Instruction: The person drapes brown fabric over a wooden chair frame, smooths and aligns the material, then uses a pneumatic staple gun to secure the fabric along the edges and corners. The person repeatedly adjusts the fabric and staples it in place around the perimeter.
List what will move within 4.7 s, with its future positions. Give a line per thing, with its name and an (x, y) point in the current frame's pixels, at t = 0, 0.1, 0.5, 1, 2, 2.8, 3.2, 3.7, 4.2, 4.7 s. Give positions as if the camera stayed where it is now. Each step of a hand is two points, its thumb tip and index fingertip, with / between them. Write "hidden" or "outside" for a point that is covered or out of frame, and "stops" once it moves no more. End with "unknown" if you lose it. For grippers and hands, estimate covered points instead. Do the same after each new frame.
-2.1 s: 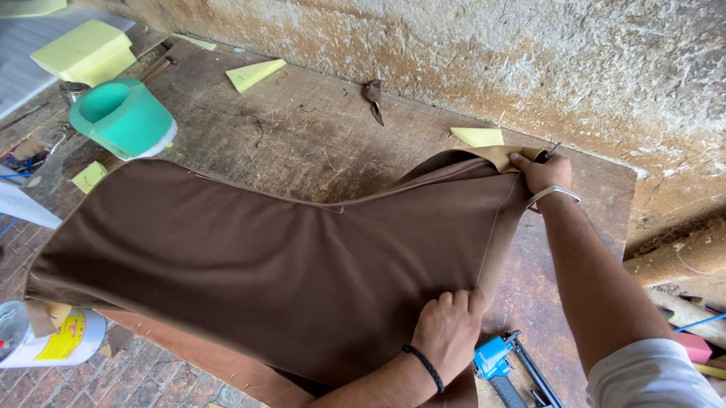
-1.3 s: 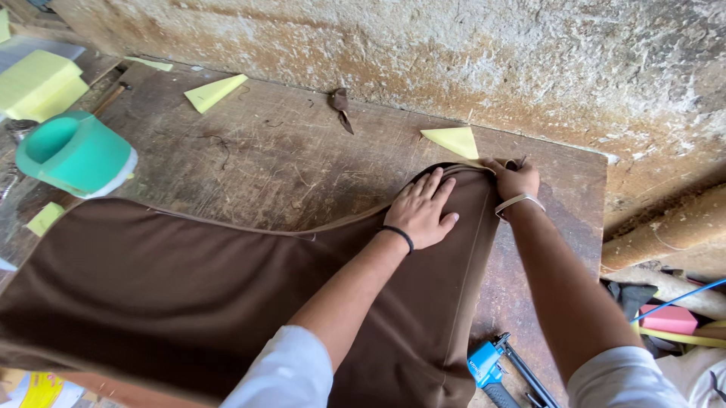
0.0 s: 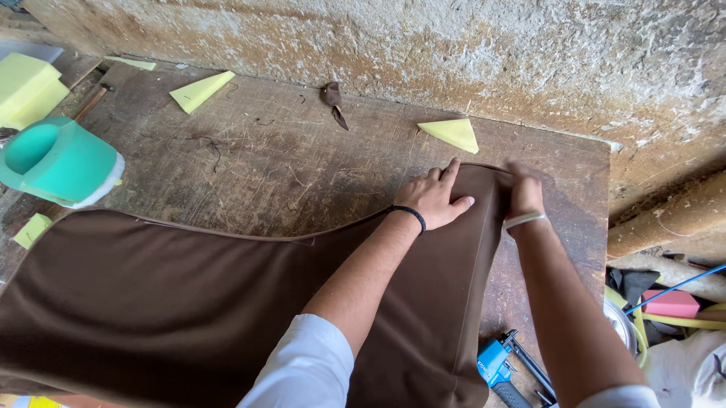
brown fabric cover: (278, 306) (274, 305) (274, 300) (306, 304) (262, 281) (281, 301) (283, 303) (299, 290) (280, 286) (286, 296)
wooden chair frame: (267, 340) (267, 340) (267, 340) (267, 340) (267, 340) (267, 340) (267, 340) (283, 323) (248, 307) (244, 315)
left hand: (470, 202)/(453, 158) (470, 202)/(454, 155) (468, 205)/(450, 164) outside/(400, 343) (333, 355)/(330, 351) (332, 407)/(331, 404) outside/(336, 402) (351, 226)/(340, 195) (330, 213)/(330, 208) (342, 219)/(334, 220)
right hand: (507, 166)/(509, 171) (503, 174)/(520, 171) (474, 192)/(491, 170) (407, 208)/(417, 174) outside/(374, 347) outside outside outside outside outside

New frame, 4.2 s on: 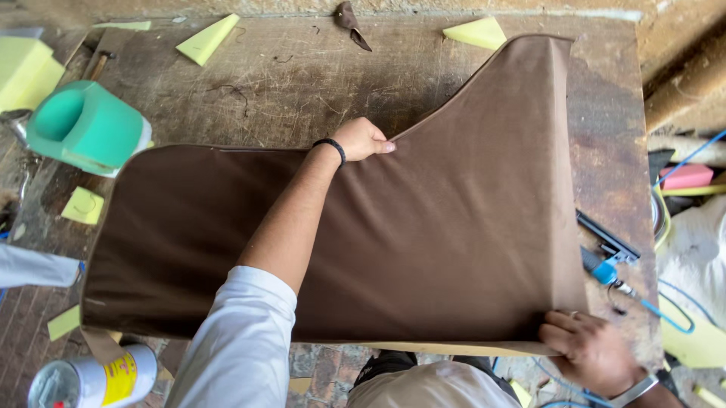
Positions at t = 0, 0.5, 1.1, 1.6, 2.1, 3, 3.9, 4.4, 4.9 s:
brown fabric cover: (363, 232) (371, 241) (373, 224) (390, 216) (393, 219) (376, 221) (398, 229) (400, 231) (391, 228)
wooden chair frame: (363, 244) (365, 251) (398, 240) stops
blue pneumatic staple gun: (601, 249) (601, 249) (601, 249) (579, 242) (637, 334) (631, 314) (584, 258) stops
left hand: (395, 150)/(390, 147) (409, 152)/(396, 158) (521, 319)/(526, 267) (531, 341)/(535, 262) (516, 319)/(531, 256) (509, 321)/(530, 260) (561, 336)/(535, 266) (558, 332)/(526, 269) (299, 189)/(270, 162)
right hand: (553, 353)/(552, 344) (556, 364)/(554, 354) (519, 350)/(524, 343) (560, 263)/(577, 237) (633, 362)/(640, 352) (622, 342)/(638, 342) (561, 171)/(559, 157) (468, 175)/(462, 135) (448, 203)/(451, 151)

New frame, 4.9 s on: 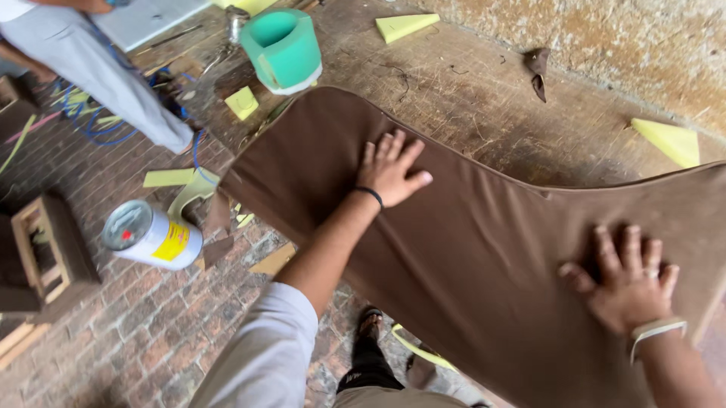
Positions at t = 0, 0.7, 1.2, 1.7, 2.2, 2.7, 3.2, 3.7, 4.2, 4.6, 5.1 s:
brown fabric cover: (488, 261) (519, 230) (551, 276) (494, 307) (487, 299) (504, 293) (512, 282) (523, 260) (523, 260) (520, 271) (547, 267)
wooden chair frame: (488, 272) (503, 221) (526, 274) (462, 306) (488, 284) stops
left hand: (428, 178)/(416, 141) (334, 131)/(306, 128) (362, 258)/(341, 248) (373, 254)/(384, 273) (370, 255)/(376, 269) (368, 249)/(377, 261) (381, 222)/(391, 230) (372, 215)/(379, 232) (363, 245)/(374, 254) (362, 249)/(372, 251) (361, 252)/(372, 256)
right hand: (559, 274)/(594, 230) (526, 306)/(536, 287) (514, 206)/(547, 189) (361, 257)/(377, 224) (347, 264)/(368, 228) (360, 407)/(375, 351) (382, 403)/(362, 377) (392, 385)/(386, 366) (402, 390)/(394, 371) (396, 384)/(387, 371) (368, 362)/(394, 320)

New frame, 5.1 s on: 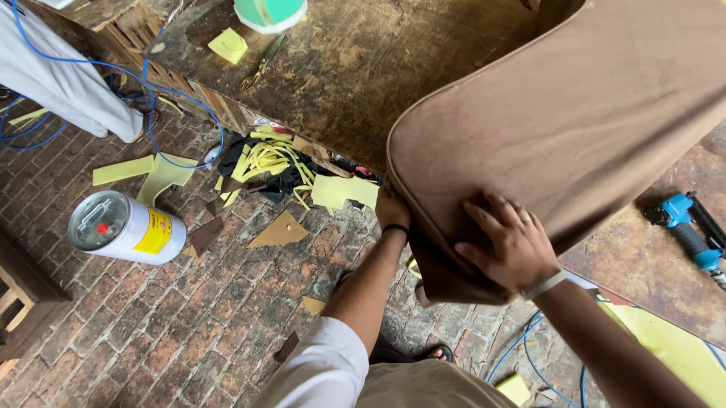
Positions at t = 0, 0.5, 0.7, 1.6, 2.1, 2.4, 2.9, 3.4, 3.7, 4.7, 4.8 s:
brown fabric cover: (590, 113) (565, 130) (551, 138) (564, 155) (568, 147) (552, 130) (484, 127) (533, 143) (527, 190) (482, 172) (483, 174)
blue pneumatic staple gun: (689, 223) (689, 223) (689, 223) (689, 223) (689, 223) (689, 223) (621, 225) (667, 223) (569, 91) (409, 80) (407, 76)
left hand: (387, 181)/(394, 187) (377, 180)/(377, 180) (402, 130)/(414, 149) (457, 134)/(456, 146) (452, 133)/(448, 144) (436, 126)/(433, 135) (393, 141)/(389, 148) (387, 147)/(385, 153) (421, 166)/(423, 171) (424, 173)/(419, 176) (424, 174)/(419, 178)
right hand: (457, 249)/(466, 206) (390, 156)/(411, 118) (387, 162)/(408, 123) (389, 167)/(411, 125) (440, 149)/(480, 123) (487, 155)/(527, 133) (580, 238)/(622, 222) (632, 207)/(663, 210) (527, 120)/(548, 112) (436, 120)/(439, 113) (437, 120)/(439, 112)

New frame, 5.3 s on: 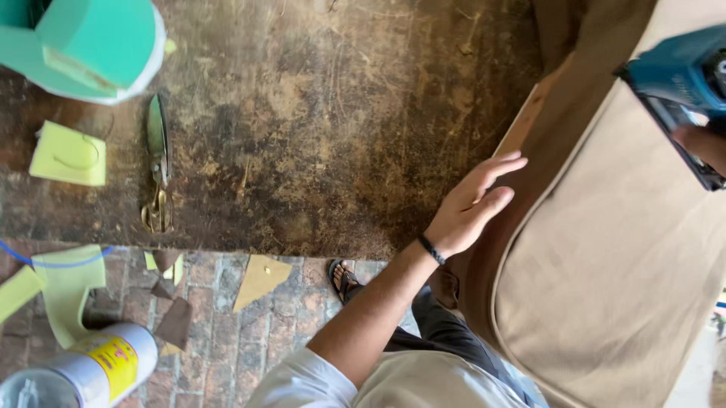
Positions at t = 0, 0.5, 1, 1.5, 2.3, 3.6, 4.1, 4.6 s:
brown fabric cover: (624, 227) (647, 220) (641, 177) (579, 127) (568, 179) (522, 191) (530, 172) (548, 164)
wooden chair frame: (601, 210) (601, 210) (616, 157) (557, 108) (529, 85) (515, 71) stops
blue pneumatic staple gun: (681, 91) (719, 128) (578, 38) stops
left hand: (507, 200)/(515, 174) (471, 213)/(484, 179) (400, 229)/(410, 218) (354, 201)/(356, 196) (394, 286)/(373, 259) (407, 304)/(384, 310) (410, 294)/(388, 308) (383, 334)/(369, 318)
right hand: (623, 146)/(639, 113) (656, 189)/(711, 143) (550, 376)/(531, 325) (512, 352)/(500, 328) (464, 323)/(428, 322) (426, 321)/(418, 314) (423, 317)/(431, 323) (444, 291)/(434, 301)

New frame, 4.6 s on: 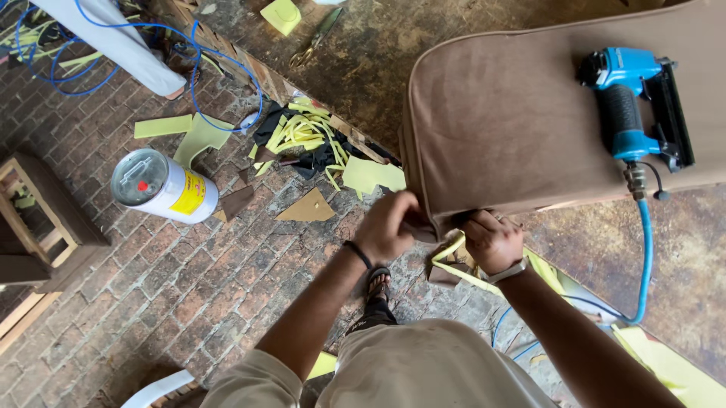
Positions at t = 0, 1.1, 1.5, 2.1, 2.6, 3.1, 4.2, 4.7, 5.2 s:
brown fabric cover: (579, 125) (637, 118) (618, 129) (615, 143) (640, 134) (689, 133) (690, 116) (664, 122) (651, 123)
blue pneumatic staple gun: (633, 100) (596, 139) (480, 266) (464, 265) (526, 269) (614, 262) (650, 274) stops
left hand: (417, 219)/(416, 202) (445, 214)/(474, 170) (438, 214)/(473, 171) (416, 203)/(482, 175) (424, 223)/(482, 178) (492, 198)/(486, 142) (548, 211)/(570, 188) (551, 214)/(544, 212) (550, 217)/(549, 217)
right hand: (472, 222)/(463, 223) (566, 176)/(641, 136) (473, 279)/(488, 248) (466, 280)/(471, 250) (511, 278)/(536, 241) (582, 276)/(615, 262) (597, 218)/(615, 198) (577, 226)/(583, 204) (582, 213)/(581, 211)

